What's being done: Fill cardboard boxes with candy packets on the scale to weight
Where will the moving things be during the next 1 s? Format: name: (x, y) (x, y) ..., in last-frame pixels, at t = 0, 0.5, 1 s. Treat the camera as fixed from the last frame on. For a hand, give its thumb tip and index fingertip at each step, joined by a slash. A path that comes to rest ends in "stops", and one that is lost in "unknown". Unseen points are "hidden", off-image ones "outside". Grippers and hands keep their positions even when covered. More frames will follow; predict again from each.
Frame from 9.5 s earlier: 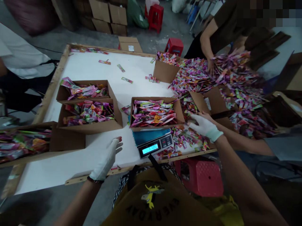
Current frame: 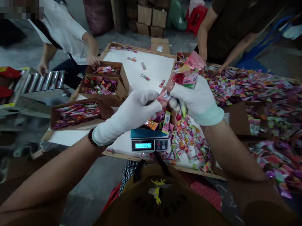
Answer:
bunch of pink and green candy packets: (188, 72) (209, 108) (196, 87)
right hand: (166, 82)/(172, 88) (197, 105)/(200, 106) (194, 63)/(187, 75)

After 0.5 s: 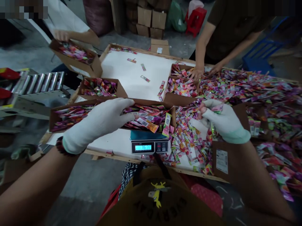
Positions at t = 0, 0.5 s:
bunch of pink and green candy packets: (211, 110) (198, 90)
left hand: (137, 113)/(135, 111) (164, 116)/(159, 121)
right hand: (198, 107)/(201, 108) (196, 66)/(188, 77)

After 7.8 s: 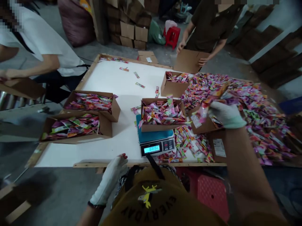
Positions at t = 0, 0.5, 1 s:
handful of purple and orange candy packets: hidden (164, 109) (191, 97)
left hand: (120, 157)/(123, 156) (133, 160)/(135, 158) (131, 166)/(133, 165)

